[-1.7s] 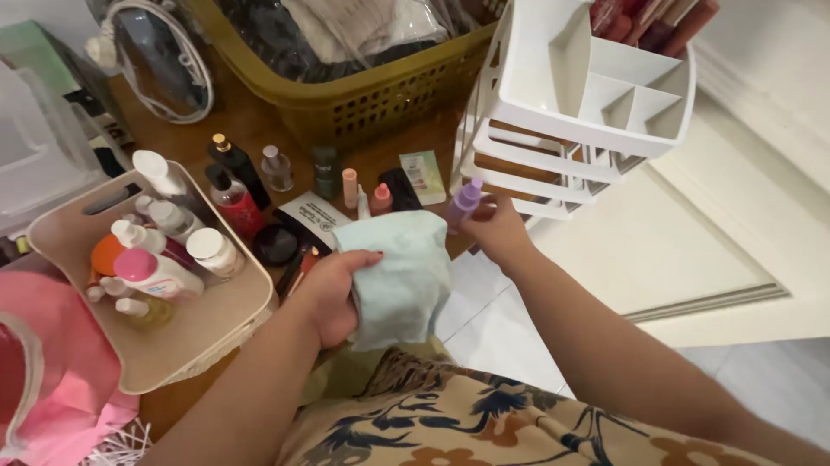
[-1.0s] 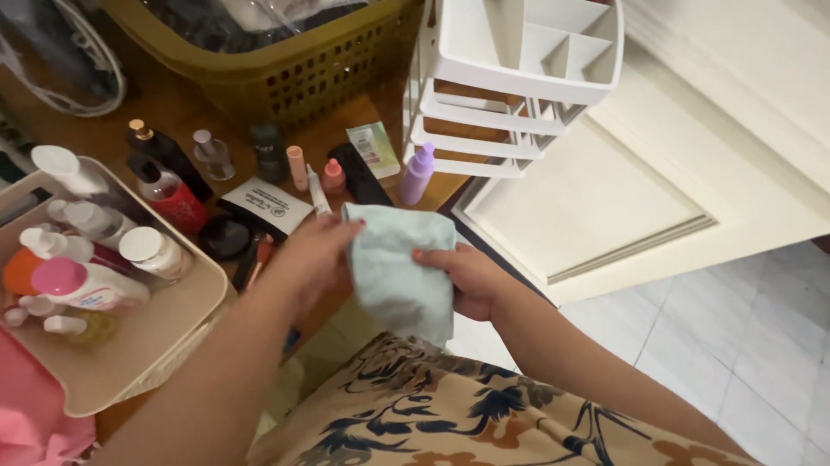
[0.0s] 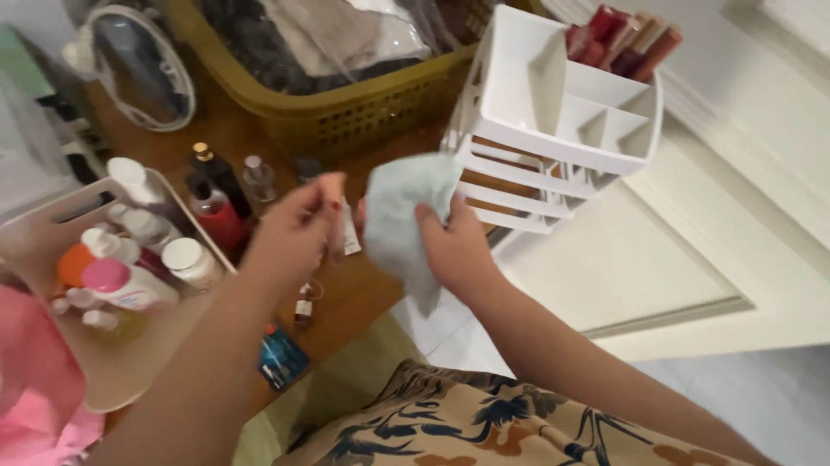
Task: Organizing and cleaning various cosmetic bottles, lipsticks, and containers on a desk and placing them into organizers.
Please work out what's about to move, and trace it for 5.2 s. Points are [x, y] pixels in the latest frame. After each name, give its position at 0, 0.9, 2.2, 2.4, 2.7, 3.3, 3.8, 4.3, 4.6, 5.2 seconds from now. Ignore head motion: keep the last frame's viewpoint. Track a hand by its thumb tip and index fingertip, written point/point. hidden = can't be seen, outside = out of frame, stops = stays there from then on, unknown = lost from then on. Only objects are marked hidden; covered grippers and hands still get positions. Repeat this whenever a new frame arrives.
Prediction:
light blue cloth: [402, 220] [388, 221] [412, 203] [415, 202] [424, 177] [454, 135] [406, 223] [449, 194] [484, 251] [604, 194]
peach lip gloss tube: [333, 207] [373, 199] [402, 188] [400, 179] [415, 163] [415, 113] [352, 99] [425, 101] [567, 14] [622, 84]
left hand: [335, 200]/[343, 185] [364, 212]/[374, 202] [400, 192]/[404, 188] [396, 188]/[404, 176] [412, 175]/[420, 161] [406, 96]/[417, 81] [333, 81]/[334, 53] [413, 79]/[408, 48] outside [607, 96]/[622, 43]
right hand: [415, 211]/[412, 199] [399, 205]/[395, 208] [417, 187]/[410, 196] [423, 186]/[417, 177] [433, 165]/[425, 166] [474, 87]/[469, 61] [431, 186]/[414, 164] [466, 154]/[452, 134] [489, 198]/[474, 205] [620, 112]/[608, 92]

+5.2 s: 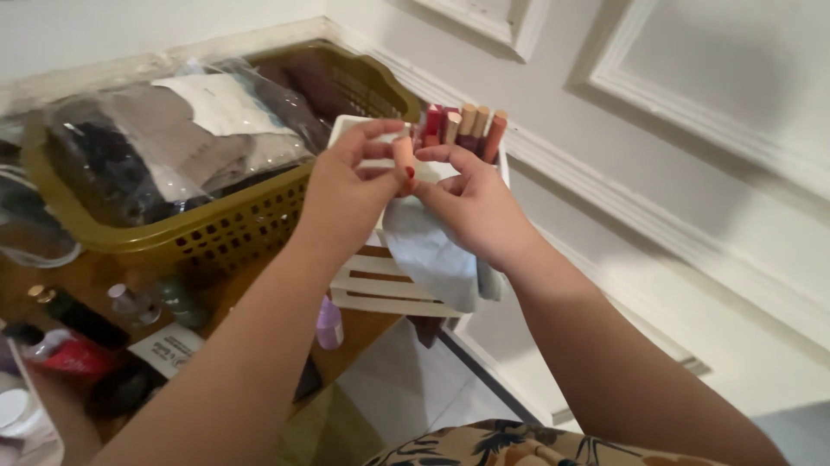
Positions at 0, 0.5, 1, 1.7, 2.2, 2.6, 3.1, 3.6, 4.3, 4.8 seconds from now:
light blue cloth: [434, 256] [441, 260] [455, 251] [446, 268] [445, 275] stops
peach lip gloss tube: [405, 162] [433, 151] [501, 115] [493, 129] [490, 150] [489, 150] hidden hidden [483, 128] [483, 128]
left hand: [401, 172]/[401, 128] [432, 238]/[399, 170] [433, 237]/[434, 223] [433, 248]/[435, 235] [432, 255]/[433, 241] [429, 256]/[431, 242] [426, 257]/[429, 244] stops
right hand: [418, 183]/[415, 166] [420, 178]/[417, 177] [499, 124]/[519, 88] [485, 145]/[495, 94] [479, 168]/[491, 117] [489, 149]/[490, 136] [473, 160]/[483, 135] [473, 163]/[476, 142] [494, 150]/[495, 131] [490, 152]/[504, 115]

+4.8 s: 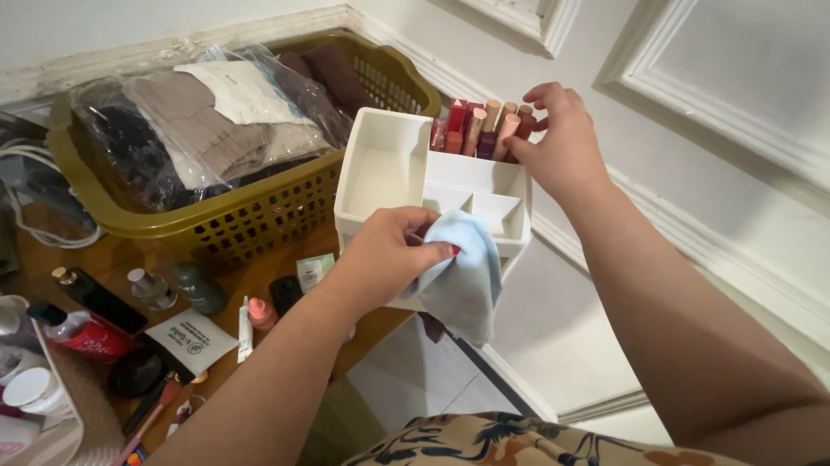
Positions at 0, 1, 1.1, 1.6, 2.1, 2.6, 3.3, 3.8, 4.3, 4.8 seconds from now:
light blue cloth: [462, 272] [425, 299] [404, 312] [322, 338] [356, 330] [360, 347] [351, 322] [265, 278] [256, 229] [289, 252]
pink dropper bottle: [262, 315] [262, 315] [262, 315] [262, 315] [262, 315] [255, 282] [272, 254] [227, 214] [244, 211] [262, 207]
left hand: [450, 253]/[449, 241] [415, 266]/[422, 250] [395, 275]/[401, 257] [219, 317]/[230, 295] [175, 337]/[205, 320] [250, 298]/[254, 279] [278, 261]/[288, 260] [257, 227]/[261, 221] [258, 216]/[275, 199] [252, 216]/[268, 203]
right hand: [512, 140]/[529, 101] [417, 284]/[409, 241] [401, 299]/[392, 269] [327, 307]/[335, 305] [379, 303]/[378, 301] [389, 322]/[385, 318] [375, 290]/[376, 292] [283, 260]/[277, 255] [265, 231]/[257, 199] [306, 224]/[290, 218]

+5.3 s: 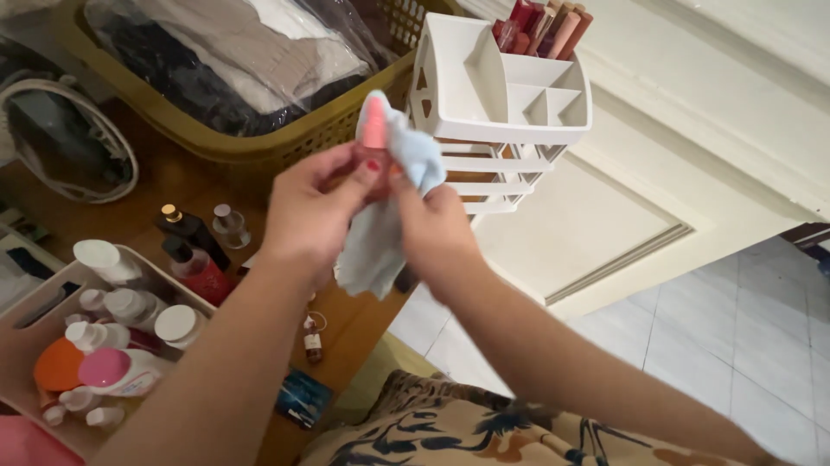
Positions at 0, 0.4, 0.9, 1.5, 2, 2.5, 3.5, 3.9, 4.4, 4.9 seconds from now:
light blue cloth: [386, 201] [385, 186] [386, 196] [384, 200] [375, 211] [352, 218] [303, 204] [254, 178] [286, 151] [315, 184]
pink dropper bottle: [373, 149] [353, 138] [368, 151] [366, 151] [338, 145] [343, 161] [255, 152] [201, 138] [214, 119] [269, 116]
left hand: [367, 165]/[372, 146] [354, 150]/[346, 129] [364, 170]/[365, 146] [357, 161]/[355, 142] [347, 164]/[335, 148] [338, 163]/[349, 152] [268, 162]/[280, 145] [185, 130]/[205, 131] [203, 121]/[225, 113] [261, 129]/[273, 113]
right hand: [394, 172]/[384, 162] [396, 164]/[376, 176] [402, 135]/[377, 148] [393, 158]/[382, 166] [382, 172]/[371, 187] [371, 164]/[347, 170] [289, 142]/[272, 151] [238, 162]/[226, 171] [298, 89]/[281, 105] [321, 134]/[298, 143]

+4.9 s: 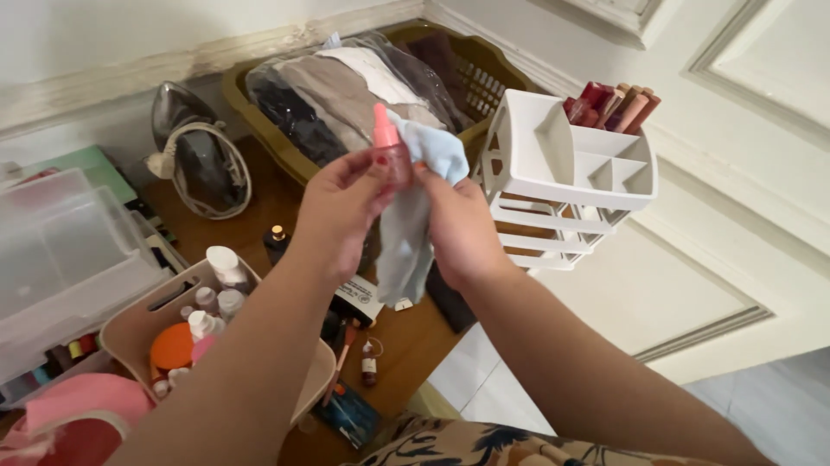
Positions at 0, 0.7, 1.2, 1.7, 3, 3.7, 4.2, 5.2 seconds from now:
light blue cloth: [412, 207] [506, 177] [572, 213] [616, 262] [530, 277] [464, 300] [466, 316] [516, 303]
pink dropper bottle: [389, 153] [477, 123] [588, 112] [634, 117] [663, 144] stops
left hand: [379, 163]/[384, 154] [465, 132]/[464, 120] [593, 134]/[573, 113] [635, 128]/[621, 119] [469, 239]/[460, 239] [352, 305]/[361, 321] [376, 285]/[379, 292] [405, 277]/[402, 266]
right hand: [423, 168]/[401, 175] [533, 139]/[508, 133] [608, 167]/[574, 162] [627, 242]/[613, 256] [530, 244]/[512, 249] [473, 257]/[466, 261] [477, 278]/[465, 280] [520, 275]/[508, 281]

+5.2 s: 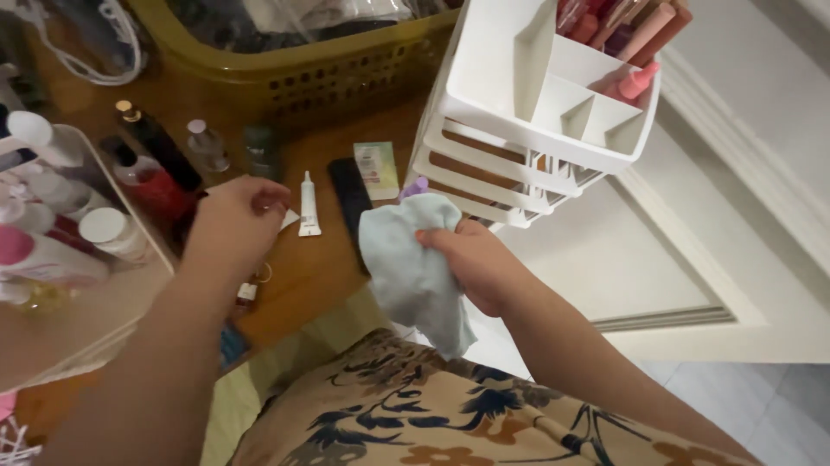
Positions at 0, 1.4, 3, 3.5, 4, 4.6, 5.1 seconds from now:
light blue cloth: [412, 265] [331, 183] [240, 152] outside [130, 62] outside [239, 69]
small white ointment tube: [309, 206] [282, 183] outside outside [3, 228] [58, 239] outside
clear plastic drawer: outside outside outside outside [124, 159] [179, 152] [176, 130]
left hand: [278, 209]/[283, 193] [270, 187]/[264, 150] outside outside outside/[4, 146] outside/[26, 104] outside/[28, 82]
right hand: [424, 233]/[413, 236] [338, 166]/[316, 156] [271, 89]/[260, 78] outside outside outside [199, 121]/[145, 13]

